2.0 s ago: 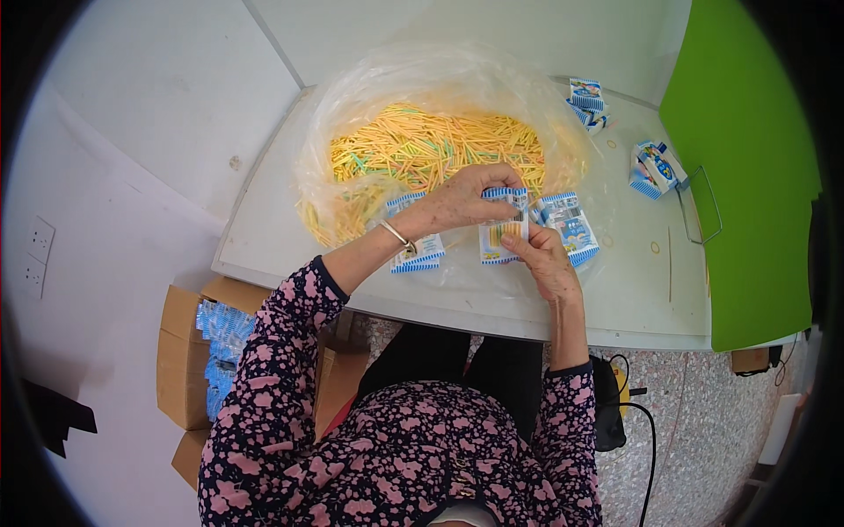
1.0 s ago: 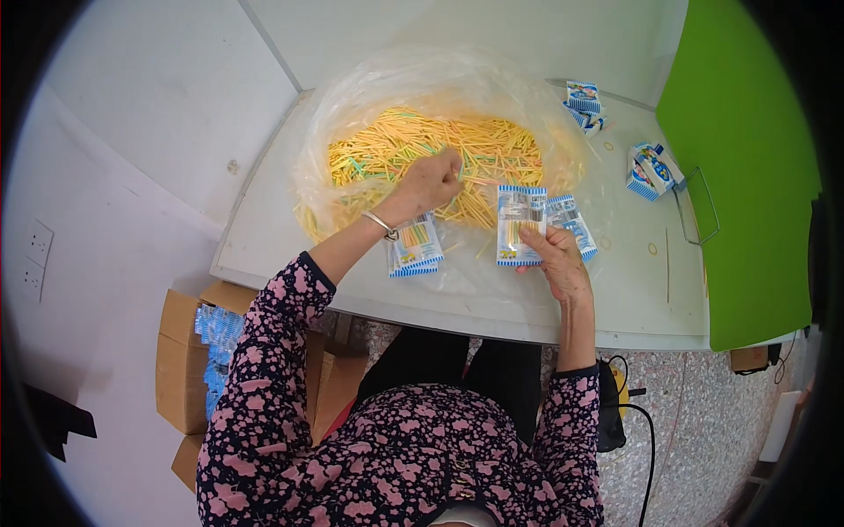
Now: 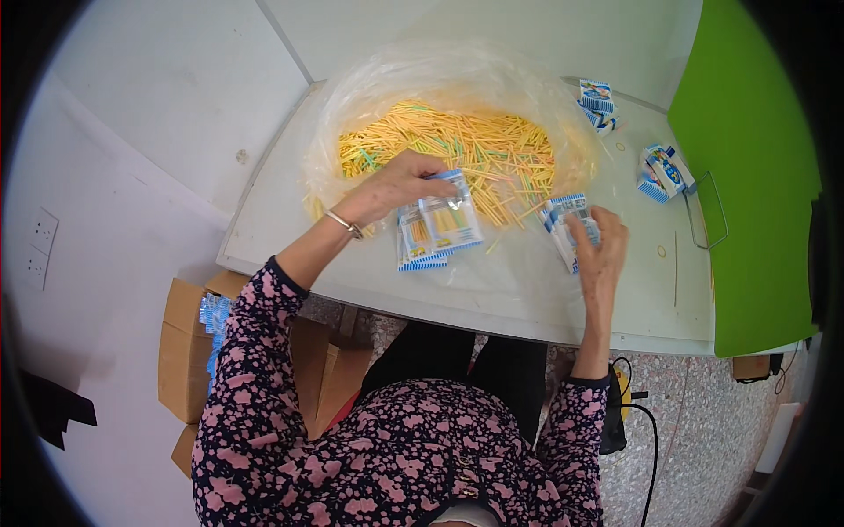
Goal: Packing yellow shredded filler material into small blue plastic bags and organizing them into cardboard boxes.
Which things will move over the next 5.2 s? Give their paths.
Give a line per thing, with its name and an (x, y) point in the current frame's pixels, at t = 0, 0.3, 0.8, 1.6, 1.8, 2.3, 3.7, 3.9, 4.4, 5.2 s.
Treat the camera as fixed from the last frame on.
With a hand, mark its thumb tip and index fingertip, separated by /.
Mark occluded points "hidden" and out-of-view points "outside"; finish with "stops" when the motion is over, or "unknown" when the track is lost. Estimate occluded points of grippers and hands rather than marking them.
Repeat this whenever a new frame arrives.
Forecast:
small blue-striped plastic bag: (450, 213) (431, 224) (423, 223) stops
small blue-striped plastic bag: (575, 227) (577, 223) (542, 215) (504, 242) (509, 244) (506, 236) (555, 182) (556, 163) (512, 207) (513, 224)
bunch of yellow sticks: hidden hidden hidden hidden hidden hidden (473, 128) (482, 133) (477, 120) (488, 142)
left hand: (454, 192)/(450, 195) (427, 210)/(422, 185) (538, 216)/(521, 208) (502, 225)/(496, 222) (506, 225)/(499, 223) (453, 161)/(456, 145) (482, 134)/(488, 146) (490, 135)/(499, 146) (493, 121)/(500, 129) (503, 147)/(511, 157)
right hand: (567, 223)/(580, 216) (585, 227)/(599, 225) (548, 222)/(559, 206) (512, 237)/(511, 238) (515, 233)/(515, 239) (519, 232)/(521, 248) (558, 193)/(549, 198) (560, 174)/(550, 175) (526, 204)/(517, 212) (517, 222)/(512, 236)

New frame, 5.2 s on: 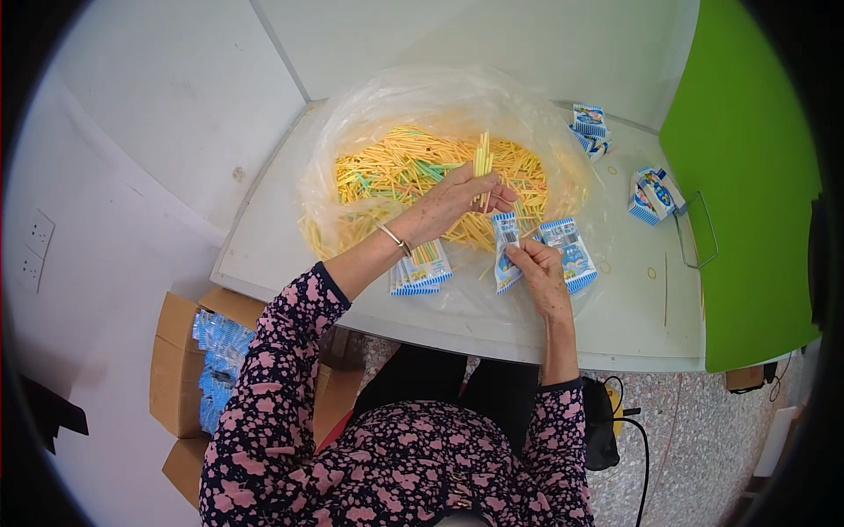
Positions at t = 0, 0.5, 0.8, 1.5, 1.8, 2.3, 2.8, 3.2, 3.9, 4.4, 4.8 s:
small blue-striped plastic bag: (506, 252) (496, 253) (500, 253) (499, 239) (505, 244) (531, 229) (528, 225) (516, 233) (508, 241) (506, 244) (504, 248)
bunch of yellow sticks: (483, 169) (483, 172) (495, 184) hidden hidden hidden hidden hidden hidden hidden hidden
few thin colored sticks: hidden hidden hidden hidden hidden hidden hidden (475, 167) (489, 170) (498, 188) hidden
left hand: (497, 174)/(505, 184) (496, 177)/(505, 193) (508, 199)/(520, 208) (504, 232)/(508, 208) (513, 233)/(519, 206) (498, 214)/(504, 199) (475, 235)/(473, 231) (477, 182)/(476, 181) (507, 177)/(502, 176) (500, 199)/(502, 180) (496, 215)/(493, 213)
right hand: (510, 247)/(505, 262) (507, 250)/(502, 265) (508, 250)/(499, 259) (511, 239)/(505, 236) (508, 249)/(502, 241) (528, 238)/(522, 232) (530, 232)/(521, 226) (521, 240)/(512, 238) (512, 248)/(503, 247) stops

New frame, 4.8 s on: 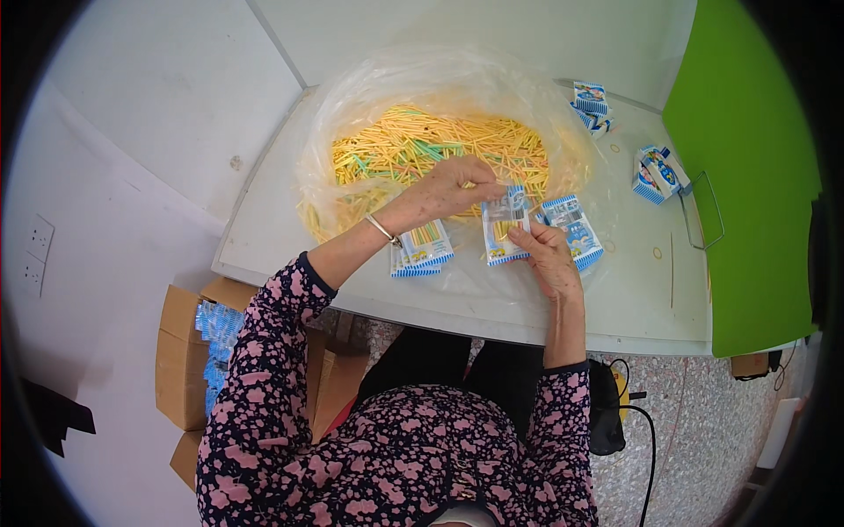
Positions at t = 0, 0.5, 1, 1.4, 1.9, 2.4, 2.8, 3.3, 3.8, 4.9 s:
small blue-striped plastic bag: (506, 225) (536, 202) (547, 202) (539, 205) (515, 219) (509, 227) (496, 234) (424, 231) stops
small blue-striped plastic bag: (574, 229) (574, 229) (574, 229) (574, 229) (574, 229) (574, 229) (574, 229) (566, 225) (546, 211) (497, 229)
few thin colored sticks: hidden hidden hidden (485, 159) (508, 168) (511, 180) hidden hidden hidden hidden
left hand: (497, 192)/(495, 191) (469, 222)/(468, 218) (476, 206)/(476, 200) (484, 168)/(481, 164) (502, 153)/(508, 163) (520, 211)/(514, 189) (508, 219)/(506, 205) (424, 217)/(426, 196) (526, 203)/(519, 186) (503, 214)/(501, 206)
right hand: (512, 230)/(503, 228) (541, 213)/(533, 203) (551, 209)/(541, 199) (541, 212)/(532, 206) (518, 227)/(508, 222) (510, 235)/(501, 227) (500, 240)/(492, 233) (572, 226)/(588, 222) (557, 216)/(566, 205) (512, 227)/(518, 241)

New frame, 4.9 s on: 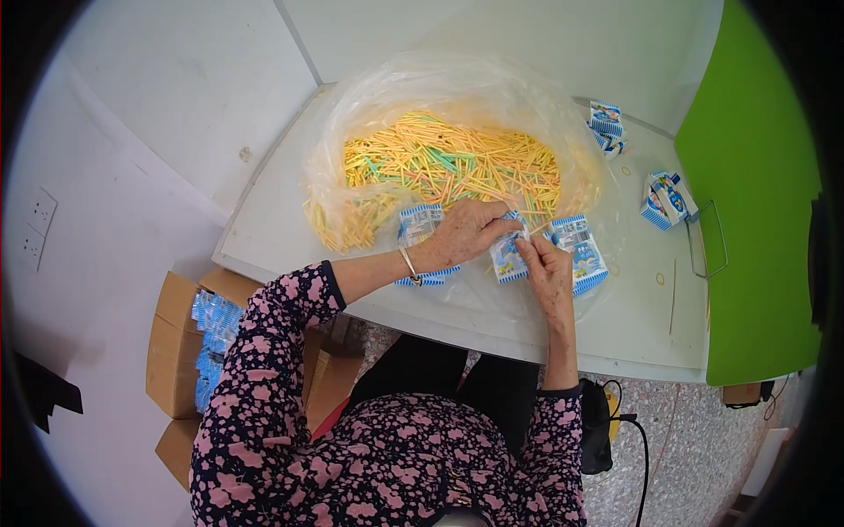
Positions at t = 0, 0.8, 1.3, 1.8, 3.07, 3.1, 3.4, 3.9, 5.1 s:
small blue-striped plastic bag: (509, 249) (545, 228) (548, 228) (574, 194) (526, 214) (522, 217) (511, 224) (513, 227) (535, 223)
bunch of yellow and green sticks: hidden hidden hidden (477, 173) (484, 157) (485, 155) (484, 137) (494, 159) hidden
left hand: (512, 231)/(510, 222) (471, 181)/(498, 175) (470, 177)/(473, 170) (485, 176)/(483, 186) (501, 144)/(508, 163) (501, 139)/(508, 159) (504, 125)/(510, 145) (509, 139)/(518, 173) (526, 196)/(533, 181)
right hand: (519, 244)/(524, 258) (557, 235)/(552, 259) (557, 233)/(553, 256) (576, 202)/(564, 204) (538, 214)/(530, 220) (535, 218)/(527, 227) (521, 230)/(515, 238) (520, 232)/(514, 245) (527, 231)/(521, 225)

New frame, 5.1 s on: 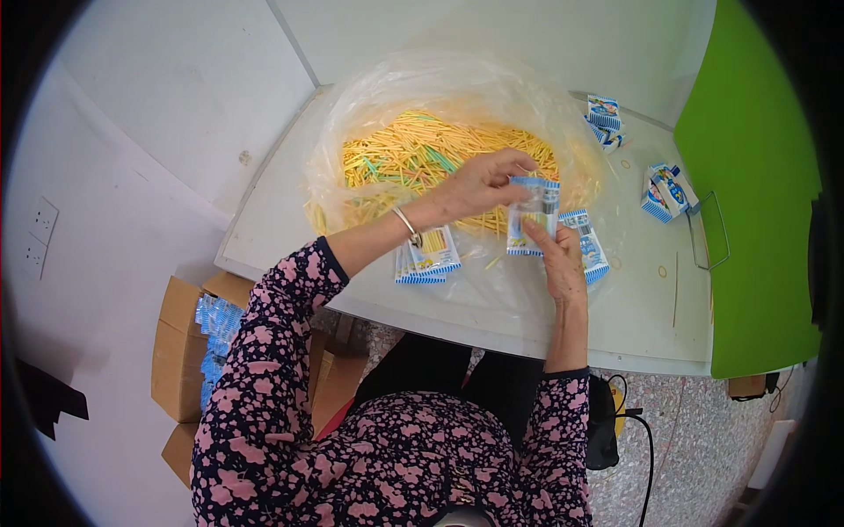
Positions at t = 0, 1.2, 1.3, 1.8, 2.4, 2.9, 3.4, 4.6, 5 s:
small blue-striped plastic bag: (533, 216) (529, 218) (530, 218) (516, 228) (516, 233) (515, 234) (521, 234) (519, 231) (525, 226)
few thin colored sticks: hidden hidden (467, 158) (506, 139) (512, 166) (506, 165) (487, 171) hidden hidden
left hand: (524, 191)/(531, 176) (461, 186)/(463, 181) (457, 176)/(461, 168) (512, 151)/(510, 113) (516, 173)/(519, 152) (511, 161)/(510, 166) (498, 171)/(494, 177) (507, 176)/(506, 184) (511, 193)/(514, 189)
right hand: (526, 226)/(521, 220) (525, 223)/(521, 213) (524, 223)/(519, 214) (522, 226)/(511, 222) (522, 230)/(509, 226) (521, 231)/(508, 224) (527, 225)/(512, 222) (525, 223)/(513, 213) (543, 210)/(521, 207)

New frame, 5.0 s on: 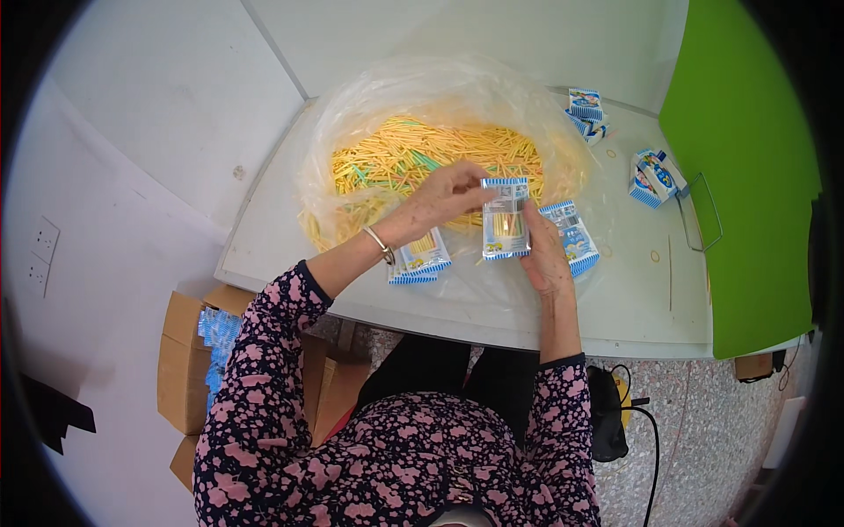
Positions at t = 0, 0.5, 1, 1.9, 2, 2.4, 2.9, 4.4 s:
small blue-striped plastic bag: (505, 219) (485, 216) (454, 211) (405, 249) stops
small blue-striped plastic bag: (574, 237) (574, 237) (574, 237) (512, 214) (508, 212) (496, 229) (493, 236) (527, 197)
left hand: (490, 189)/(494, 184) (495, 211)/(494, 204) (467, 203)/(468, 186) (505, 212)/(499, 210) (497, 208)/(492, 208) (482, 213)/(481, 207) (485, 217)/(479, 213) (449, 133)/(455, 144)
right hand: (524, 203)/(503, 202) (494, 225)/(486, 221) (528, 218)/(537, 214) (523, 220)/(533, 204) (519, 220)/(528, 205) (506, 224)/(509, 225) (502, 225)/(509, 235) (529, 199)/(520, 196)

